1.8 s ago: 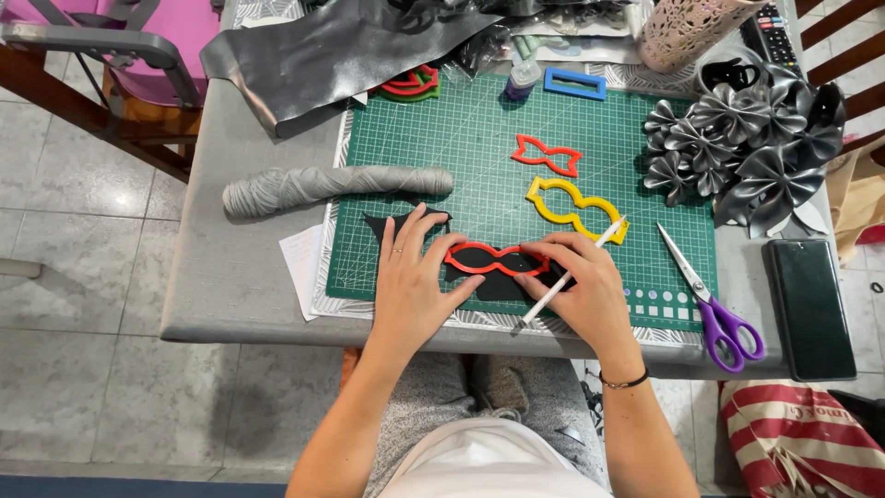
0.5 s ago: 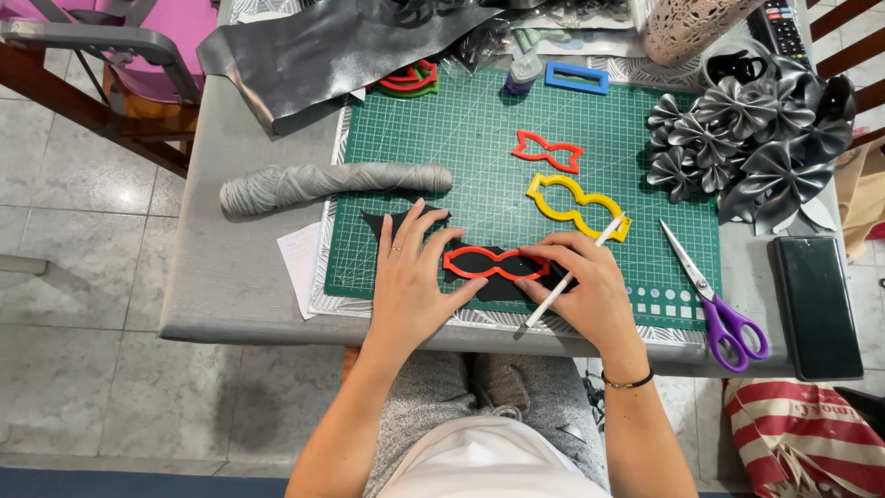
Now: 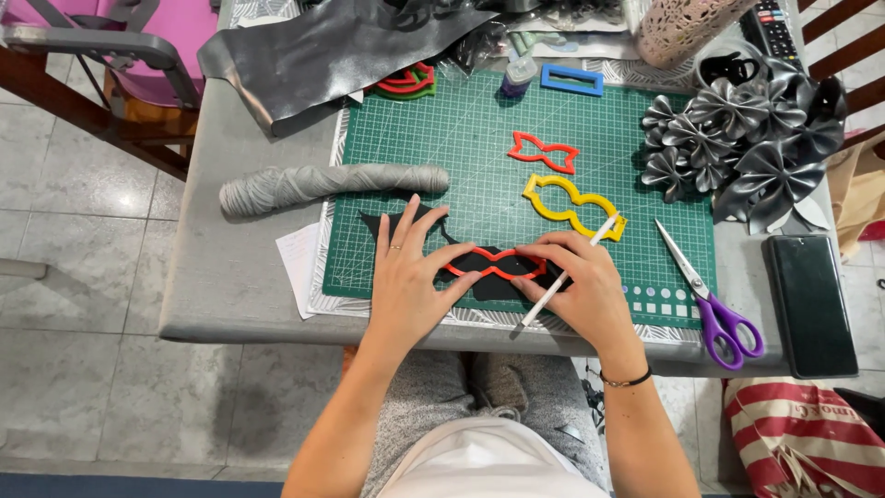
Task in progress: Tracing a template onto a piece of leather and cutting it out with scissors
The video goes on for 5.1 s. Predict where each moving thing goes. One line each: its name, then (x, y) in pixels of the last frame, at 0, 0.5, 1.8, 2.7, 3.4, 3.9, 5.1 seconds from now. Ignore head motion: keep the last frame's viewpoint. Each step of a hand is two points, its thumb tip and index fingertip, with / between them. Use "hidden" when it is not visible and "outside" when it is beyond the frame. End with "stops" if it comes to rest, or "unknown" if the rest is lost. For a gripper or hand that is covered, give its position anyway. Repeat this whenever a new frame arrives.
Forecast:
red double-leaf bow template: (494, 264) (493, 266) (482, 266) (470, 269) (488, 265) stops
white pencil: (566, 275) (687, 282) (525, 258) (529, 250) (532, 218) (517, 223) (548, 216)
right hand: (514, 280)/(520, 249) (702, 259)/(644, 233) (478, 251)/(498, 255) (483, 247)/(501, 255) (498, 239)/(511, 235) (478, 246)/(493, 240) (508, 233)/(524, 234)

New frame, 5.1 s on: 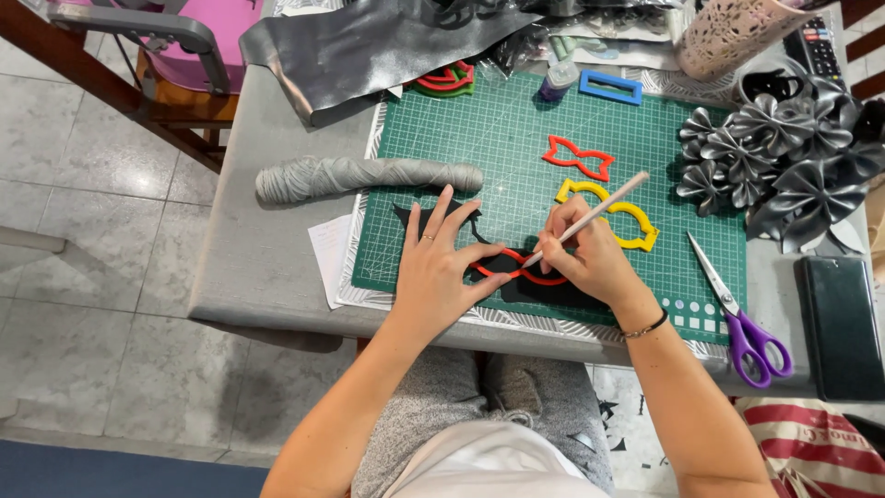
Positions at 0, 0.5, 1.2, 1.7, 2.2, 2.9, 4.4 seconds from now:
white pencil: (584, 221) (597, 228) (584, 235) (617, 230) (607, 248) (571, 251) (610, 278)
right hand: (541, 236)/(557, 238) (553, 251)/(569, 248) (542, 253)/(559, 249) (577, 253)/(592, 246) (573, 259)/(589, 258) (533, 265)/(551, 262) (552, 265)/(574, 269)

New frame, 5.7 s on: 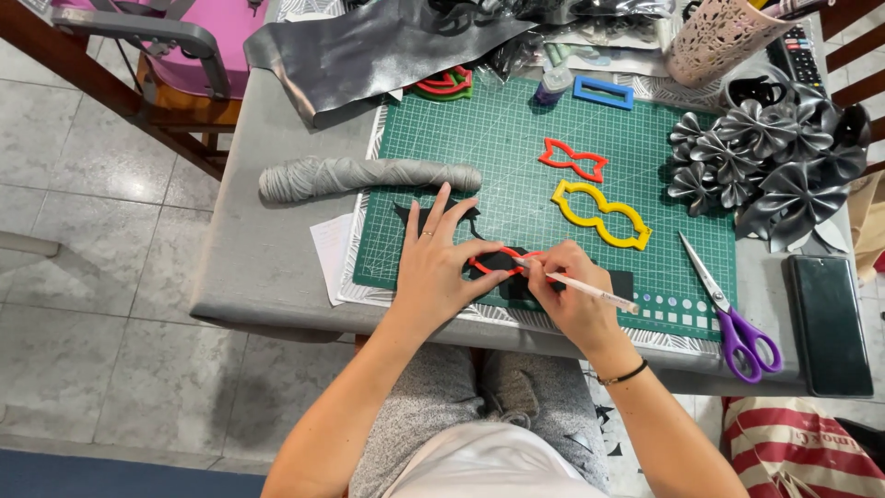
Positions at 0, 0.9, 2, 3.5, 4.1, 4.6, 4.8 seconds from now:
red double-leaf bow template: (520, 264) (520, 264) (522, 264) (534, 173) (571, 149) stops
white pencil: (578, 286) (623, 276) (633, 285) (758, 351) (759, 284) (753, 285) (751, 286)
left hand: (508, 273)/(500, 246) (511, 272)/(500, 247) (511, 273)/(502, 247) (519, 187)/(506, 165) (535, 163)/(577, 178) stops
right hand: (531, 262)/(549, 273) (581, 256)/(596, 269) (584, 261)/(601, 275) (704, 314)/(718, 307) (712, 287)/(704, 280) (704, 287)/(698, 283) (702, 287)/(698, 283)

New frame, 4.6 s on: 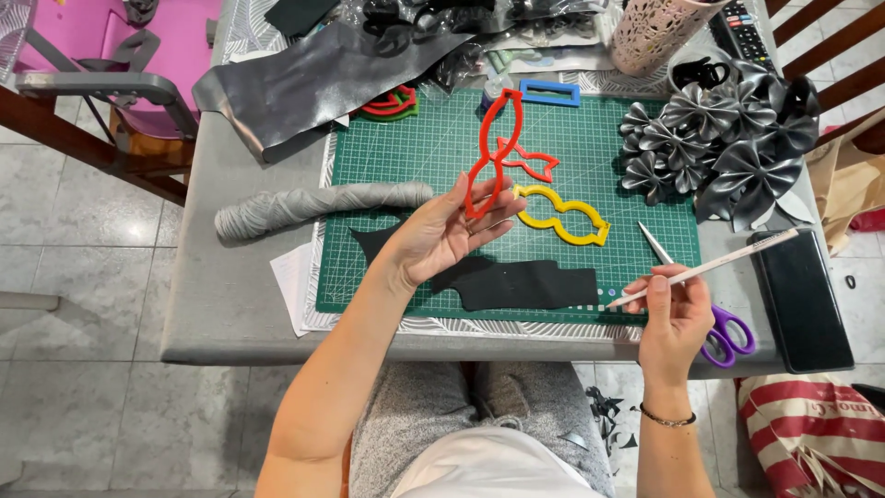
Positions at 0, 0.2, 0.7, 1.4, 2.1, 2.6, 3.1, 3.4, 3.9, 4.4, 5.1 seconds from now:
red double-leaf bow template: (492, 155) (491, 156) (530, 203) (565, 216) stops
white pencil: (702, 268) (702, 270) (727, 275) (752, 275) (749, 288) (789, 282) (702, 260) (684, 277) stops
long black leather piece: (516, 284) (516, 284) (516, 284) (516, 284) (516, 284) (516, 284) (515, 279) (517, 278) (520, 276) (524, 281) (530, 272)
purple-handled scissors: (697, 299) (697, 299) (697, 299) (697, 299) (697, 299) (697, 299) (697, 299) (703, 301) (717, 311) (653, 272) (677, 294)
left hand: (465, 171)/(512, 180) (464, 173)/(511, 181) (512, 215)/(514, 180) (550, 231)/(559, 181) (452, 193)/(455, 190) (498, 270)/(495, 236) (486, 298)/(484, 248) (500, 290)/(484, 269) (501, 282)/(519, 262) (487, 289)/(510, 263) (579, 309)/(568, 287)
right hand: (660, 275)/(657, 271) (659, 275)/(657, 271) (661, 279)/(654, 275) (666, 283)/(659, 280) (672, 285)/(663, 276) (677, 288)/(664, 272) (653, 282)/(669, 265) (714, 330)/(719, 315) (721, 360)/(739, 311) (593, 288)/(620, 289) (605, 311)/(627, 311)

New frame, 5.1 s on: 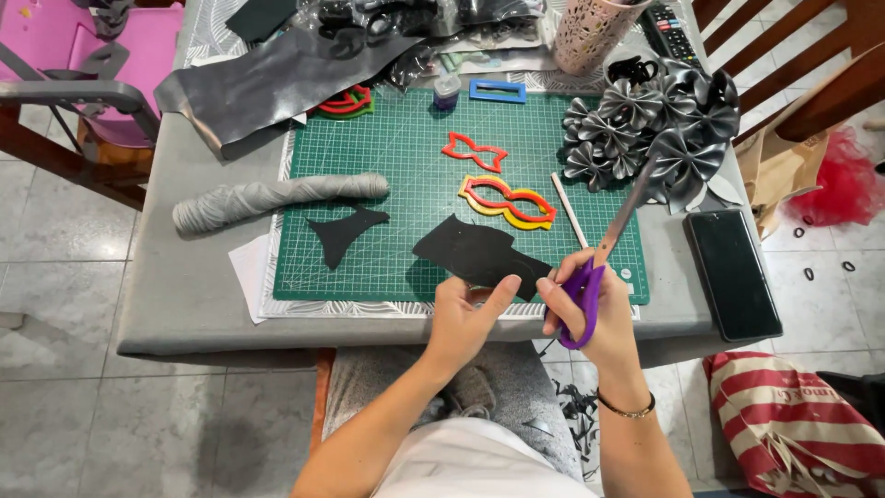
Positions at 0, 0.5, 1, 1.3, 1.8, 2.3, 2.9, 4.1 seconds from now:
long black leather piece: (480, 255) (480, 243) (499, 238) (502, 234) (503, 235) (507, 238) (510, 223) (505, 224)
purple-handled scissors: (600, 260) (591, 276) (527, 322) (520, 311) (522, 314) (523, 321) (530, 314) (531, 314)
left hand: (519, 283)/(511, 265) (498, 267)/(494, 263) (509, 262)/(497, 273) (513, 264)/(499, 277) (515, 268)/(512, 272) (516, 270)/(495, 287) (518, 264)/(477, 256) (518, 275)/(497, 247)
right hand: (541, 283)/(561, 282) (550, 312)/(553, 306) (530, 376)/(528, 368) (524, 368)/(524, 359) (525, 371)/(525, 358) (523, 375)/(528, 363) (526, 368)/(529, 360) (517, 374)/(514, 350)

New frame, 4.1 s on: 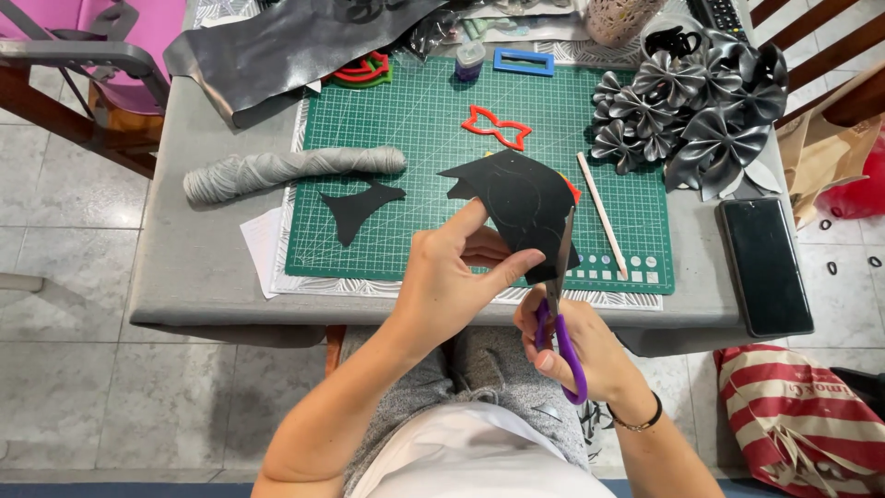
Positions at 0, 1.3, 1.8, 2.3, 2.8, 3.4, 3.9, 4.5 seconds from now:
long black leather piece: (526, 205) (507, 211) (507, 211) (509, 205) (514, 209) (520, 213) (537, 209) (539, 212)
left hand: (538, 260)/(516, 228) (537, 261)/(512, 231) (533, 259)/(510, 223) (533, 258)/(512, 215) (529, 267)/(522, 209) (527, 272)/(526, 207) (528, 271)/(520, 189) (524, 270)/(525, 190)
right hand: (531, 362)/(528, 336) (522, 356)/(511, 329) (522, 356)/(520, 346) (523, 362)/(518, 342) (534, 365)/(527, 345) (541, 370)/(551, 360) (544, 370)/(543, 354) (546, 378)/(555, 359)

